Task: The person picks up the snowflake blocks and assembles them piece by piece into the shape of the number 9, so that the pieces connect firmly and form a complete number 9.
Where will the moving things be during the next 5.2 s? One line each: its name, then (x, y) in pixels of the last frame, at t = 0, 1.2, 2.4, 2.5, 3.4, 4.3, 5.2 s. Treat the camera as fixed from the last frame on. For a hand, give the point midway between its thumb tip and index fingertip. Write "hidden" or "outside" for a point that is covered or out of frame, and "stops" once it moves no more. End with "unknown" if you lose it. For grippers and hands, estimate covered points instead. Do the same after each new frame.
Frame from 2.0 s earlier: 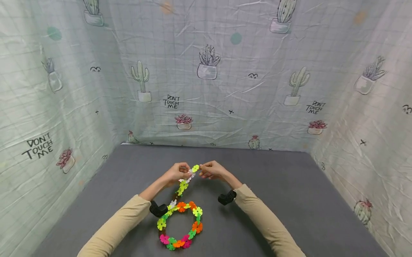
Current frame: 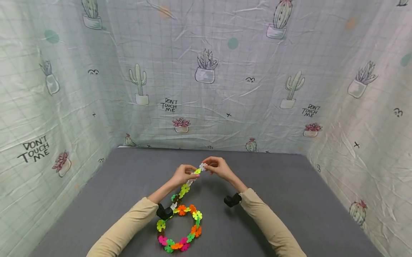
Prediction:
multicolored snowflake block ring with tail: (176, 211) (168, 211) (169, 210) (171, 209) (174, 208) (178, 206) (199, 185)
white snowflake block: (203, 167) (194, 167) (197, 167) (200, 168) (204, 168) (210, 169) (240, 179)
green snowflake block: (174, 198) (174, 198) (204, 169) (207, 164) (209, 165) (215, 167) (245, 181)
left hand: (198, 174) (189, 174) (194, 168) (197, 169) (203, 170) (202, 172) (184, 178)
right hand: (203, 165) (195, 172) (204, 167) (206, 163) (208, 163) (214, 164) (245, 178)

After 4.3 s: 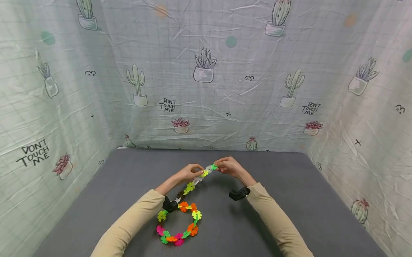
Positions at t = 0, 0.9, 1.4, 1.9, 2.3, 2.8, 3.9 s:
multicolored snowflake block ring with tail: (178, 207) (199, 185) (202, 181) (203, 179) (207, 179) (215, 180) (215, 181)
white snowflake block: (210, 169) (240, 179) (242, 187) (241, 197) (234, 210) (223, 221) (223, 220)
green snowflake block: (214, 167) (246, 181) (246, 191) (246, 202) (236, 217) (222, 229) (222, 228)
left hand: (202, 173) (184, 178) (185, 169) (175, 177) (181, 173) (189, 165) (165, 168)
right hand: (214, 164) (245, 178) (245, 189) (244, 200) (235, 213) (226, 218) (247, 173)

